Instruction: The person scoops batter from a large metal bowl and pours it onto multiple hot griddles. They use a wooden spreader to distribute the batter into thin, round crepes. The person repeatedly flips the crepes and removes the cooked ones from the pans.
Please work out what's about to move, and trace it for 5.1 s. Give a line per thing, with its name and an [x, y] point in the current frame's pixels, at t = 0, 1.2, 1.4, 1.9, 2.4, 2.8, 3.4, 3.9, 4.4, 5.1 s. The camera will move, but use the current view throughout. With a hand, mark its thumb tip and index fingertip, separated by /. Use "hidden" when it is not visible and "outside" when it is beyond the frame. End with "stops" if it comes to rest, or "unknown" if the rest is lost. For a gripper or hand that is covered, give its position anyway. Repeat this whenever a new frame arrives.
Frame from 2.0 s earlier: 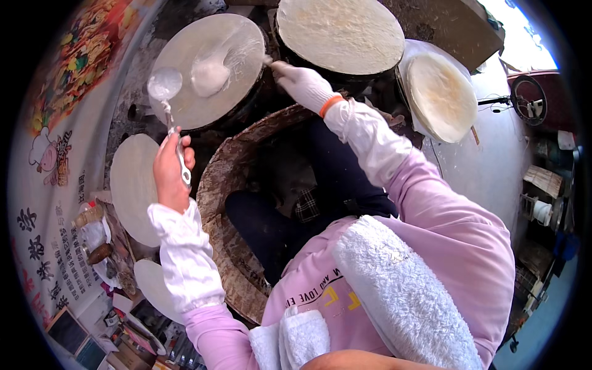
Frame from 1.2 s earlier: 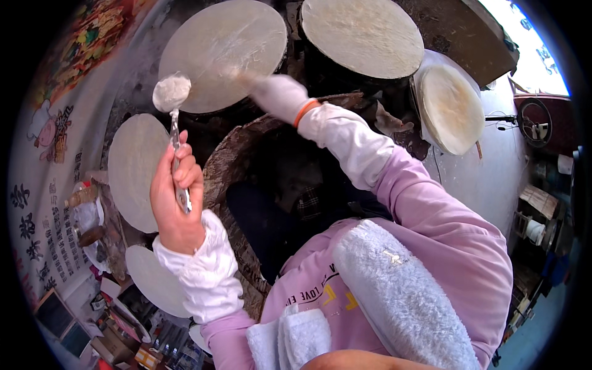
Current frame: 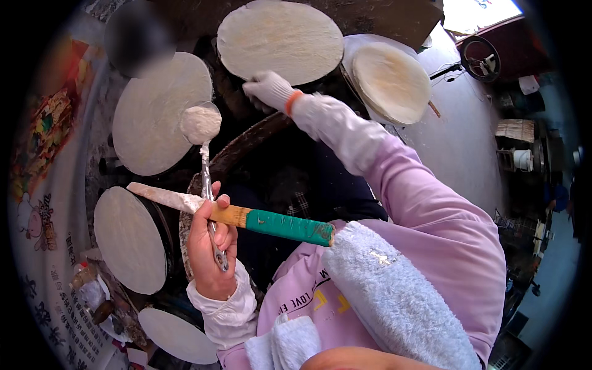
metal ladle: [205, 166] [242, 111] [246, 107] [282, 93] [319, 24] [279, 26] [221, 61] [218, 190] [224, 195] [222, 197]
wooden spreader with green handle: [231, 216] [257, 168] [261, 165] [290, 145] [369, 57] [344, 60] [283, 39] [314, 48] [298, 34] [278, 41]
thin round crepe: [280, 43] [394, 62] [384, 83] [389, 78] stops
left hand: [203, 204]/[215, 186] [226, 142]/[240, 130] [231, 136]/[243, 126] [267, 117]/[279, 109] [330, 38]/[322, 44] [265, 61]/[262, 42] [232, 92]/[228, 110] [238, 226]/[240, 226] stops
right hand: [245, 90]/[250, 97] [447, 85]/[441, 88] [418, 115]/[414, 117] [405, 100]/[410, 103] [375, 99]/[369, 73] [338, 77]/[339, 65] [284, 52]/[284, 41] [313, 70]/[318, 61] [303, 52]/[305, 42] [291, 54]/[285, 45]

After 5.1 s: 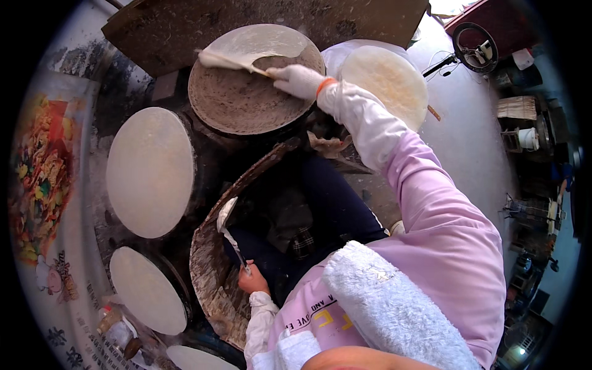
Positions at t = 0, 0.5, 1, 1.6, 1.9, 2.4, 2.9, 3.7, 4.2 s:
metal ladle: [229, 237] [226, 241] [230, 249] [231, 239] [225, 244] [222, 244] [221, 242] [224, 225] [224, 226]
wooden spreader with green handle: [259, 71] [255, 85] [253, 95] [273, 121] [262, 166] [233, 139] [258, 152] [331, 134] [334, 141]
right hand: [276, 84]/[268, 73] [286, 95]/[273, 86] [290, 100]/[274, 92] [296, 143]/[286, 130] [265, 193]/[261, 180] [234, 151]/[233, 141] [267, 173]/[263, 159] [344, 151]/[333, 141] [356, 154]/[341, 144]

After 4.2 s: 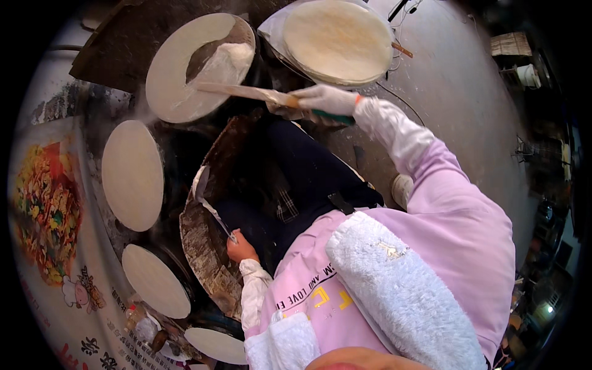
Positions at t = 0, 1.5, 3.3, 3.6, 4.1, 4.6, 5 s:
metal ladle: [208, 206] [209, 208] [158, 131] [150, 232] [233, 323] [295, 356] outside
wooden spreader with green handle: [278, 98] [231, 66] [224, 109] [236, 147] [212, 297] [311, 346] [324, 357]
left hand: [236, 230]/[238, 232] [236, 235]/[239, 233] [157, 153]/[169, 138] [158, 255]/[162, 233] [243, 331]/[242, 313] [305, 351]/[297, 345] [324, 368]/[315, 363]
right hand: [303, 105]/[288, 100] [242, 80]/[232, 65] [247, 111]/[243, 96] [271, 151]/[258, 134] [227, 287]/[228, 283] [289, 343]/[298, 335] [173, 261]/[187, 261]

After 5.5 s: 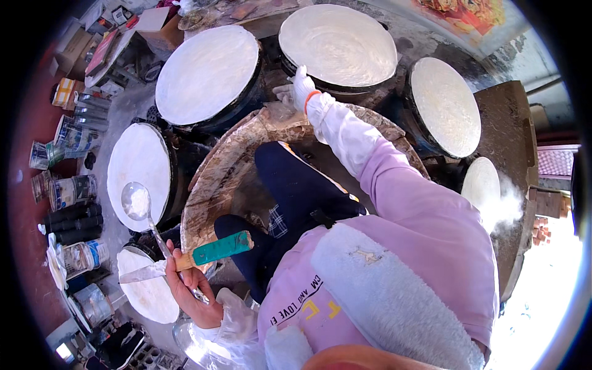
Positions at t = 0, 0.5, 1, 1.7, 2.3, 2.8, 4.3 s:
metal ladle: [159, 239] [147, 245] [149, 237] [188, 142] [230, 39] [213, 53] [172, 147]
wooden spreader with green handle: [188, 260] [181, 269] [180, 261] [252, 108] [273, 66] [251, 62] [253, 58]
left hand: [168, 262]/[168, 243] [164, 272]/[163, 256] [162, 264]/[163, 247] [193, 156]/[203, 149] [236, 60]/[236, 62] [219, 62]/[222, 66] [174, 179]/[184, 165]
right hand: [303, 66]/[287, 80] [253, 36]/[266, 43] [210, 125]/[214, 129] [267, 140]/[257, 117] [284, 89]/[285, 75] [257, 76]/[257, 68] [258, 71]/[259, 64]

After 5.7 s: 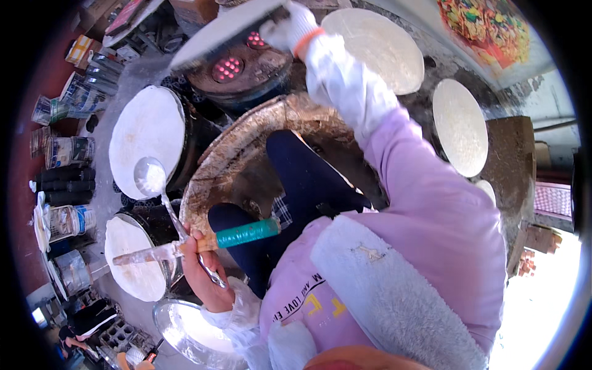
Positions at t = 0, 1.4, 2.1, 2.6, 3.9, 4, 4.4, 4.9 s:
metal ladle: [172, 215] [198, 341] [196, 337] [179, 316] [159, 278] [157, 260] [190, 173] [304, 242]
wooden spreader with green handle: [199, 244] [221, 342] [217, 337] [199, 318] [183, 289] [180, 275] [201, 202] [270, 275]
thin round crepe: [135, 259] [135, 259] [120, 265] [85, 205] [112, 149] [112, 127] [332, 132] [464, 344]
thin round crepe: [146, 139] [146, 139] [146, 139] [146, 139] [121, 142] [120, 123] [329, 143] [460, 347]
round griddle plate with crepe: [231, 32] [235, 53] stops
left hand: [188, 241]/[190, 224] [214, 346]/[208, 336] [210, 340]/[206, 332] [191, 320]/[186, 310] [174, 289]/[171, 277] [172, 278]/[170, 264] [192, 198]/[201, 184] [270, 275]/[288, 242]
right hand: [283, 1]/[275, 6] [206, 233]/[206, 230] [122, 252]/[119, 249] [91, 163]/[87, 164] [136, 111]/[134, 106] [140, 88]/[139, 80] [415, 153]/[424, 143] outside

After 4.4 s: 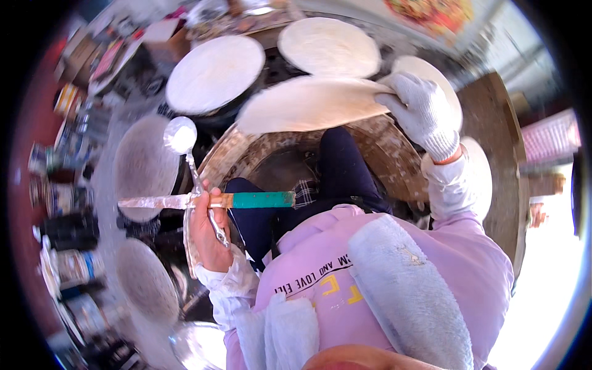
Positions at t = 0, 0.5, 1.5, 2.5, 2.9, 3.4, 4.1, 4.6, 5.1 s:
metal ladle: [194, 174] [314, 176] [291, 149] [301, 361] outside outside [292, 366] [298, 349] [298, 344]
wooden spreader with green handle: [208, 201] [289, 229] [290, 213] [265, 327] [246, 363] [256, 369] [257, 346] [257, 351] [267, 348]
thin round crepe: [313, 101] [506, 285] [462, 272] hidden hidden hidden hidden hidden hidden
thin round crepe: [313, 106] [504, 290] [461, 273] hidden hidden hidden hidden hidden hidden
left hand: [199, 197]/[206, 184] [290, 214]/[299, 186] [285, 203]/[285, 179] [308, 350]/[303, 346] outside/[295, 369] outside [317, 364]/[314, 366] [311, 352]/[316, 347] [304, 344]/[303, 339]
right hand: [382, 95]/[387, 86] [514, 331]/[514, 327] [410, 254]/[408, 253] [279, 308]/[268, 314] [252, 358]/[251, 357] [259, 362]/[257, 365] [249, 331]/[251, 337] [252, 343]/[253, 341] [269, 348]/[274, 346]

